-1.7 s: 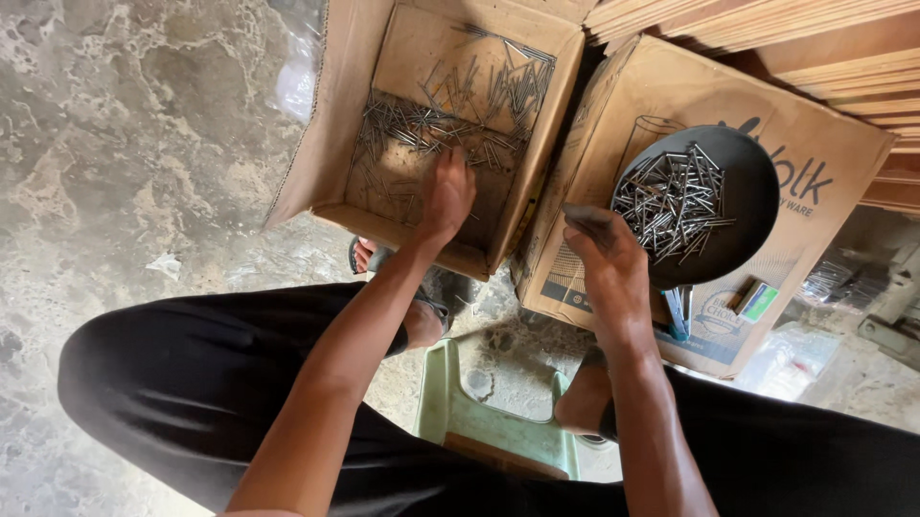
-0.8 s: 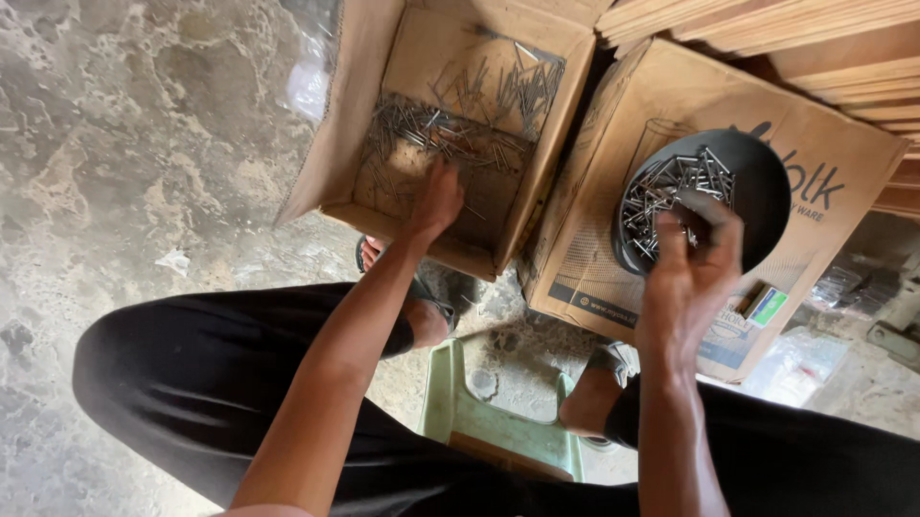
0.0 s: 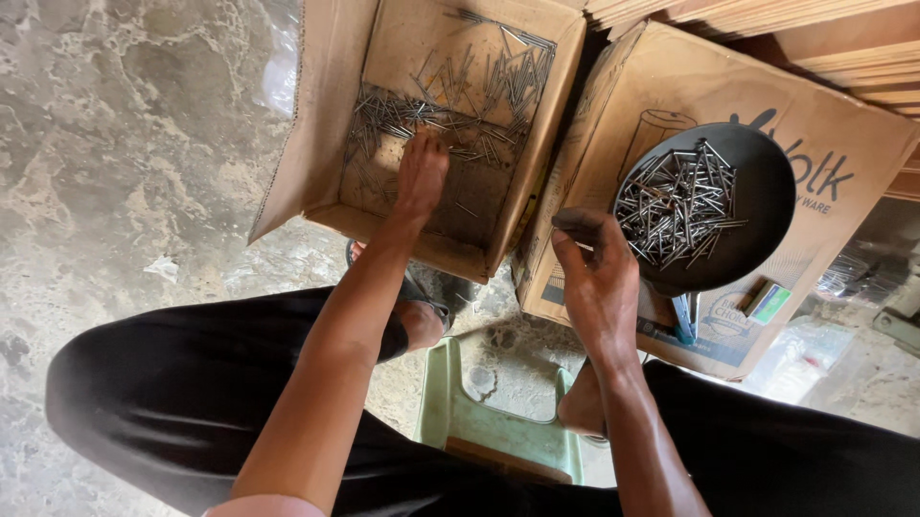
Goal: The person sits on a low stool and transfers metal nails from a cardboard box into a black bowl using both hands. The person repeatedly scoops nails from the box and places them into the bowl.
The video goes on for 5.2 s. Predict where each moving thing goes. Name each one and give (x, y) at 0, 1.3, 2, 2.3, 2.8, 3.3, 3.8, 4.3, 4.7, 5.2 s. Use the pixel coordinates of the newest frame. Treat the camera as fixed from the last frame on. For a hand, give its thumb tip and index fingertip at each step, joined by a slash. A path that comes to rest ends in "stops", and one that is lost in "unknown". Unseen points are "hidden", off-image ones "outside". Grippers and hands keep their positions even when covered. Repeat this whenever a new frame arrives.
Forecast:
small bunch of metal nails: hidden hidden hidden (475, 134) (645, 237) (693, 253) hidden hidden hidden hidden
left hand: (440, 152)/(441, 148) (504, 163)/(497, 149) (512, 141)/(506, 126) (493, 150)/(491, 139) (634, 248)/(637, 228) (514, 190)/(506, 174) (480, 182)/(489, 153) (474, 166)/(476, 156) (487, 160)/(485, 135) (494, 155)/(489, 152)
right hand: (558, 235)/(566, 216) (650, 225)/(680, 197) (586, 219)/(599, 193) (585, 237)/(596, 210) (665, 239)/(625, 224) (691, 237)/(714, 225) (593, 242)/(614, 219) (535, 255)/(535, 236) (531, 251)/(530, 232) (550, 248)/(550, 228)

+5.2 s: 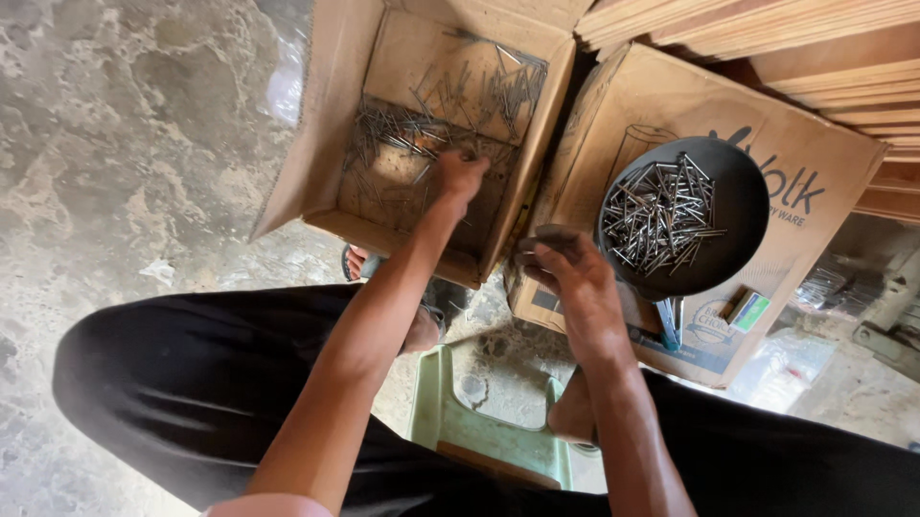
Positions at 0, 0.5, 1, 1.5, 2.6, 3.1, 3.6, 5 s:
small bunch of metal nails: (469, 155) (639, 228) (677, 225) hidden hidden hidden hidden hidden
left hand: (488, 164)/(483, 162) (620, 275)/(636, 255) (497, 181)/(491, 158) (488, 163)/(481, 154) (571, 259)/(560, 234) (445, 219)/(441, 198) (459, 217)/(467, 194) (569, 260)/(577, 252)
right hand: (538, 246)/(539, 228) (666, 223)/(634, 206) (671, 217)/(684, 212) (553, 232)/(573, 213) (650, 240)/(606, 227) (670, 255)/(704, 248) (594, 241)/(613, 230) (628, 235)/(577, 207)

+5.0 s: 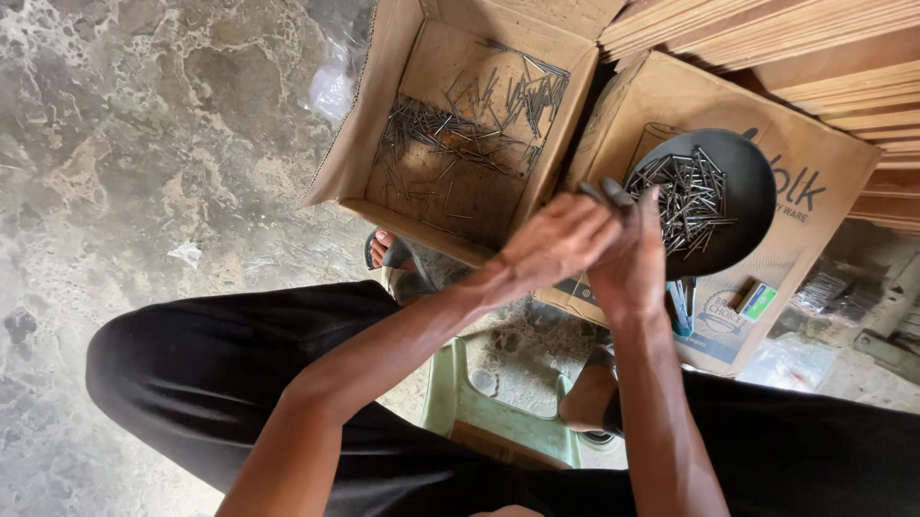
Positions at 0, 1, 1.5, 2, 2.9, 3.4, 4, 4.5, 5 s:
small bunch of metal nails: hidden hidden hidden hidden hidden hidden (581, 165) (683, 236) hidden
left hand: (597, 228)/(605, 220) (447, 216)/(439, 192) (448, 212)/(446, 217) (551, 209)/(553, 197) (416, 200)/(417, 174) (429, 197)/(427, 204) (515, 248)/(561, 177) (526, 210)/(534, 182) (428, 211)/(440, 198)
right hand: (656, 194)/(606, 180) (616, 194)/(641, 179) (566, 211)/(589, 194) (592, 200)/(585, 198) (670, 201)/(700, 185) (564, 218)/(597, 188) (624, 187)/(631, 174) (716, 211)/(692, 197) (625, 202)/(656, 176)

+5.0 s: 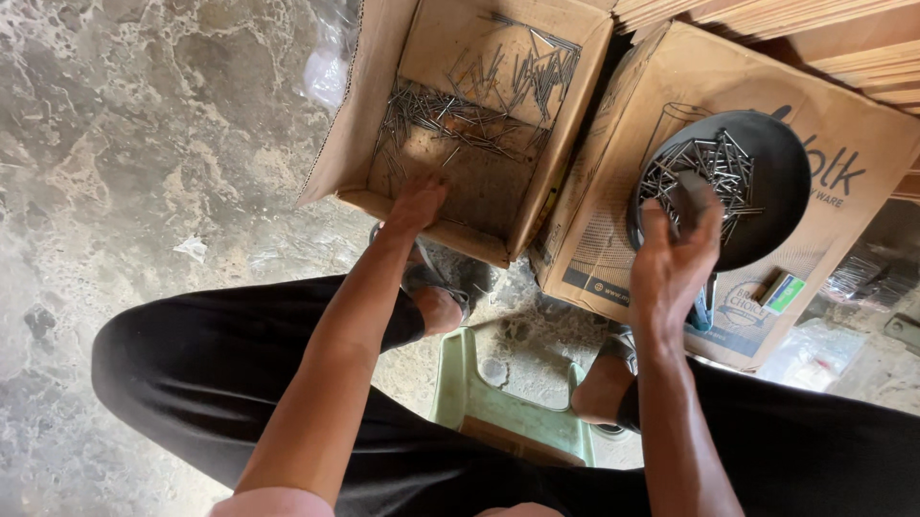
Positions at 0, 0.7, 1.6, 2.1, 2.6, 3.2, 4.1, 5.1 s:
left hand: (436, 201)/(449, 187) (452, 197)/(448, 198) (453, 213)/(456, 199) (638, 252)/(653, 225) (429, 186)/(429, 176) (408, 181)/(393, 161) (539, 200)/(527, 180) (428, 202)/(417, 180)
right hand: (653, 204)/(689, 174) (615, 201)/(640, 171) (539, 238)/(547, 211) (681, 197)/(621, 182) (707, 203)/(741, 191) (585, 206)/(613, 184) (598, 213)/(605, 203) (576, 244)/(596, 206)

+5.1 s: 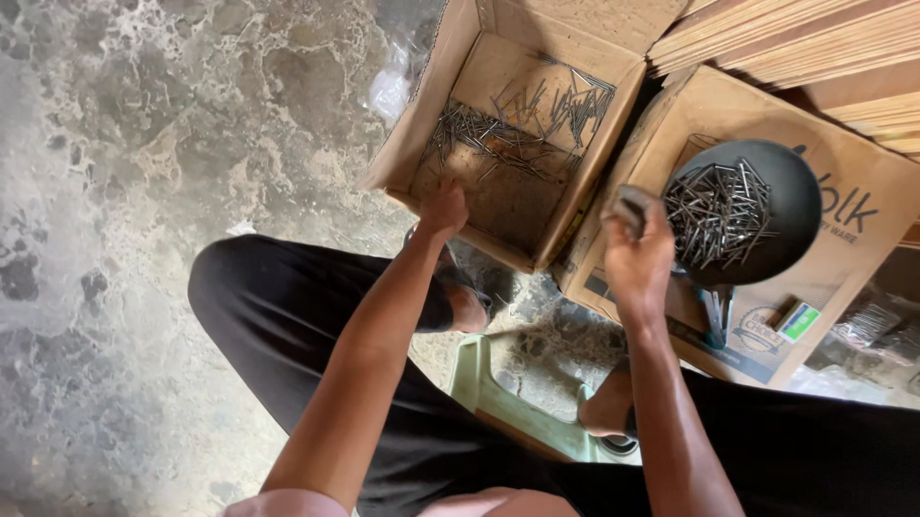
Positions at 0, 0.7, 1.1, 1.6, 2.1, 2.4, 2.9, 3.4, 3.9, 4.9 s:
small bunch of metal nails: hidden (456, 159) (504, 177) (615, 186) (723, 209) hidden hidden hidden hidden hidden
small bunch of metal nails: hidden hidden hidden hidden hidden hidden hidden (495, 143) (543, 146) hidden
left hand: (466, 205)/(458, 185) (455, 184)/(454, 185) (516, 189)/(508, 194) (610, 211)/(607, 202) (567, 178)/(562, 160) (489, 184)/(483, 168) (474, 147)/(465, 125) (499, 165)/(508, 148) (543, 162)/(543, 149) (511, 168)/(501, 145)
right hand: (604, 221)/(623, 189) (550, 206)/(549, 195) (559, 212)/(557, 204) (618, 170)/(605, 180) (736, 190)/(724, 185) (696, 209)/(743, 193) (602, 208)/(626, 185) (601, 209)/(618, 187) (601, 201)/(611, 193) (701, 195)/(750, 178)

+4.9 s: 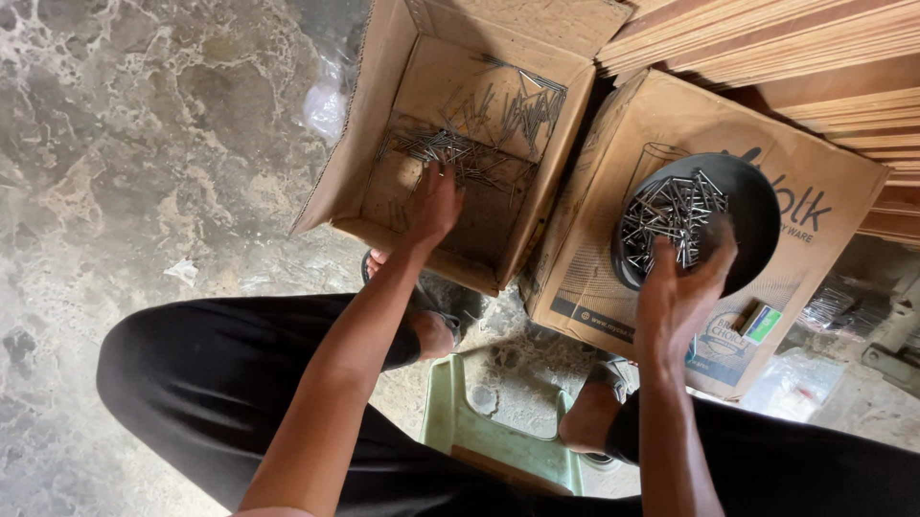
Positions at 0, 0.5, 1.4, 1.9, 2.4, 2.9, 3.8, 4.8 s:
small bunch of metal nails: hidden (451, 159) (672, 240) hidden hidden hidden hidden hidden
small bunch of metal nails: hidden hidden hidden hidden (453, 178) (463, 166) (681, 249) hidden
left hand: (466, 190)/(453, 166) (452, 188)/(458, 170) (645, 236)/(654, 205) (468, 203)/(462, 181) (451, 205)/(454, 197) (481, 188)/(484, 168) (492, 199)/(482, 184) (451, 197)/(442, 179)
right hand: (665, 237)/(714, 218) (609, 234)/(640, 210) (707, 228)/(654, 219) (678, 227)/(704, 223) (560, 241)/(573, 223) (572, 252)/(578, 234) (695, 234)/(721, 235) (628, 233)/(638, 226)

